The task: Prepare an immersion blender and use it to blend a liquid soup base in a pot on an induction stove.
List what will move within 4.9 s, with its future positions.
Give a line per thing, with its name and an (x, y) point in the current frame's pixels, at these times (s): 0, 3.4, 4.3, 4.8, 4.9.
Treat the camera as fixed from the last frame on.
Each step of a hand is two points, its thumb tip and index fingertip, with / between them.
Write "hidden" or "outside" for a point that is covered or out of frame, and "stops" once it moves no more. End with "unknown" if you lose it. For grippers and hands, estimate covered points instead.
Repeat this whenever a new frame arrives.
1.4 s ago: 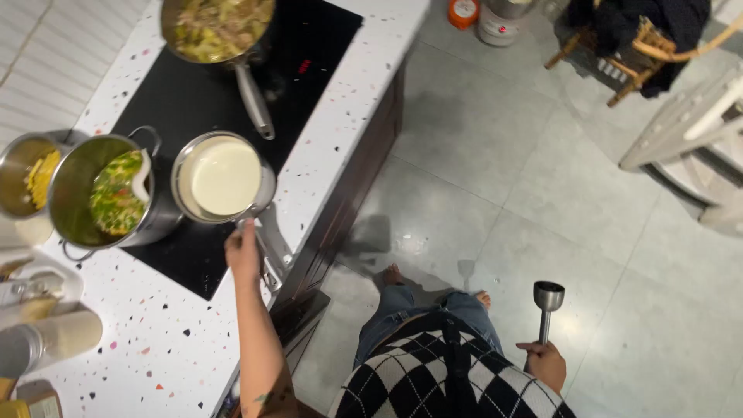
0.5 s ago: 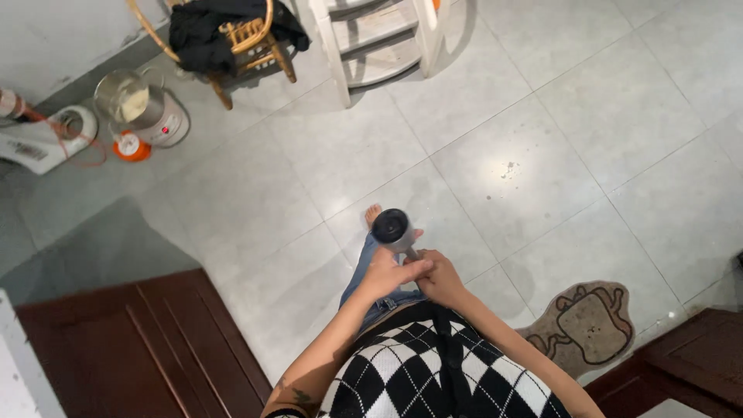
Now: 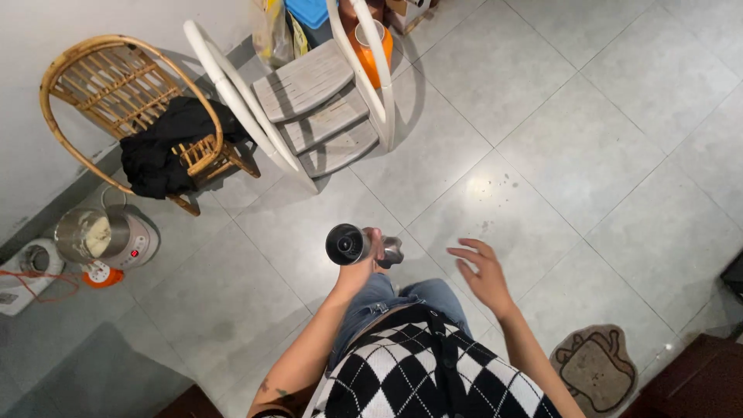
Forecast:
steel immersion blender shaft: (362, 247) hidden outside outside outside
right hand: (459, 262)/(449, 251) outside outside outside outside

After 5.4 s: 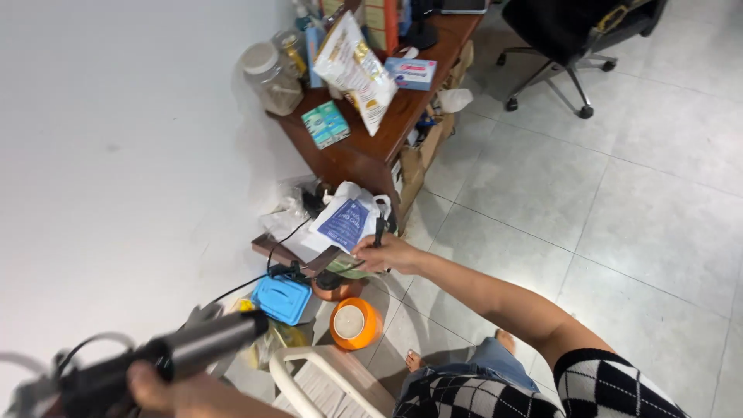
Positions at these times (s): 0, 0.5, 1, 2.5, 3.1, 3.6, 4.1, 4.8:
steel immersion blender shaft: (186, 329) (291, 285) (452, 206) (618, 92) (732, 76) outside outside outside
black and steel corded blender motor: (151, 360) (263, 330) (473, 212) (652, 113) outside outside outside outside
left hand: (161, 339)/(124, 341) (237, 347)/(217, 314) (475, 214)/(457, 171) (651, 108)/(649, 105) outside outside outside outside
right hand: (360, 256)/(351, 254) (453, 293)/(448, 288) outside outside outside outside outside outside

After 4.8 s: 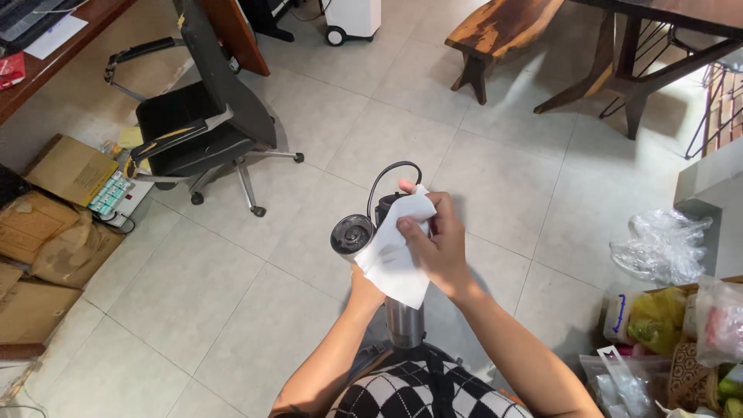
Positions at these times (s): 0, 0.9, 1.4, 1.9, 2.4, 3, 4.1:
steel immersion blender shaft: (356, 239) (355, 249) (350, 231) (354, 254) (334, 292) outside outside
black and steel corded blender motor: (404, 276) (404, 280) (395, 253) (400, 273) (385, 292) outside outside
white paper towel: (397, 250) (398, 253) (486, 183) (383, 220) (356, 252) outside outside
left hand: (399, 253)/(393, 234) (403, 262)/(392, 238) (405, 242)/(394, 228) (408, 258)/(394, 240) (387, 278)/(368, 259) outside/(264, 414) outside
right hand: (401, 221)/(413, 210) (409, 224)/(411, 219) (510, 178)/(518, 168) (410, 238)/(392, 193) (369, 246)/(343, 226) (243, 409)/outside outside

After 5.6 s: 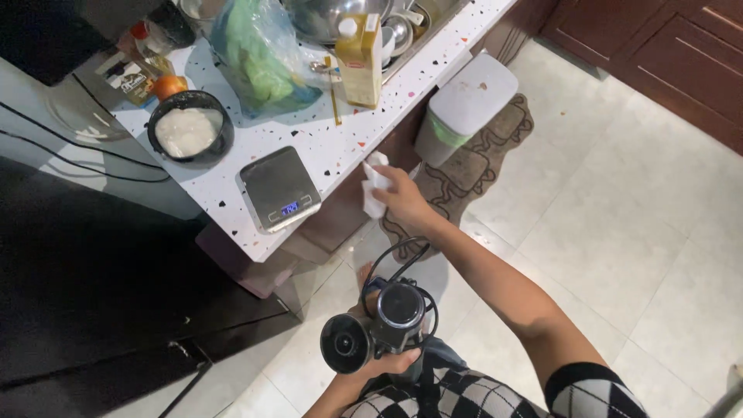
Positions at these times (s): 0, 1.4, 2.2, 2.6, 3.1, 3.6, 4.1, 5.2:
steel immersion blender shaft: (352, 343) (481, 144) (549, 64) (653, 68) (703, 48) outside outside outside
black and steel corded blender motor: (401, 319) (681, 190) (733, 20) outside outside outside outside outside
left hand: (414, 348)/(405, 303) (498, 153)/(515, 135) (559, 84)/(585, 77) (661, 84)/(680, 85) (740, 59)/outside outside outside outside
right hand: (374, 195)/(376, 166) (662, 210)/(664, 179) outside outside outside outside outside outside

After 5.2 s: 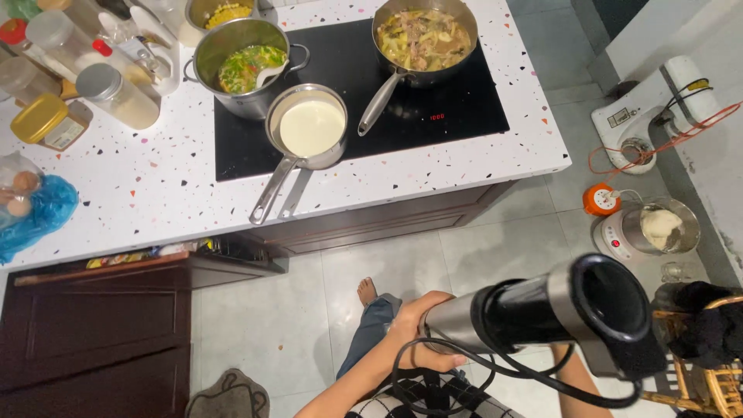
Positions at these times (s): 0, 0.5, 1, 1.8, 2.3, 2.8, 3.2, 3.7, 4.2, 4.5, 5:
steel immersion blender shaft: (412, 325) (396, 215) (467, 152) hidden hidden hidden (513, 73) (502, 146) (494, 148) (483, 194) (522, 198)
black and steel corded blender motor: (534, 313) (545, 219) (633, 87) hidden hidden hidden outside (599, 102) (580, 101) (571, 148) (593, 143)
two-handled steel pot of green vegetable soup: (244, 66) (244, 66) (244, 66) (244, 66) (244, 66) (244, 66) (244, 66) (244, 66) (244, 66) (244, 66) (308, 70)
left hand: (459, 359)/(459, 304) (441, 292)/(449, 240) (497, 232)/(489, 188) unknown

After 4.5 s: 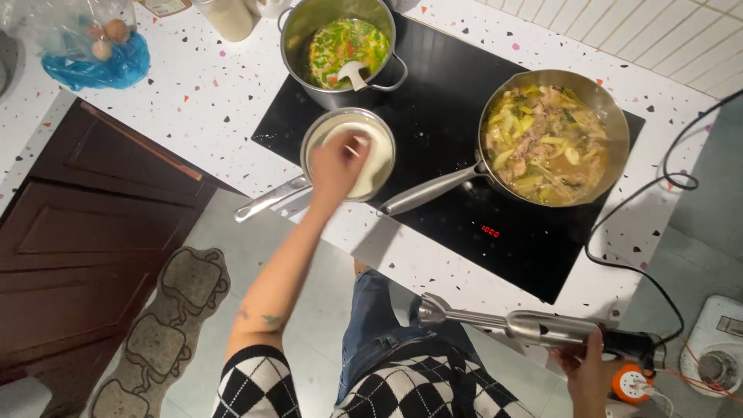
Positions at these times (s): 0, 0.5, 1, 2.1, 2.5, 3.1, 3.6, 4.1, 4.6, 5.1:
steel immersion blender shaft: (462, 316) (507, 338) (462, 322) stops
black and steel corded blender motor: (584, 337) (624, 342) (574, 334) stops
two-handled steel pot of green vegetable soup: (340, 46) (358, 71) (372, 90) (297, 89) (267, 100) (223, 102) (201, 68) stops
steel pan of meat and vegetables: (554, 138) (554, 138) (554, 138) (554, 138) (584, 182) (563, 133) (517, 104) (502, 92) (450, 70) (404, 59)
steel saucepan of creamy liquid: (348, 154) (348, 154) (348, 154) (348, 154) (348, 154) (348, 154) (348, 154) (391, 180) (367, 200) (373, 212)
left hand: (374, 147)/(373, 144) (302, 57)/(292, 66) (327, 75)/(319, 66) (278, 99)/(268, 105) (259, 124)/(250, 127) (233, 139)/(225, 142) (234, 166)/(217, 167) (335, 237)/(323, 227) (313, 263)/(304, 262) (316, 276)/(308, 275)
right hand: (597, 334)/(588, 336) (593, 359)/(633, 377) (481, 268)/(499, 253) (510, 269)/(517, 264) (486, 243)/(495, 246) (491, 260)/(507, 253) (492, 253)/(503, 242) (492, 248)/(501, 233) (467, 225)/(472, 210) (432, 206)/(436, 189)

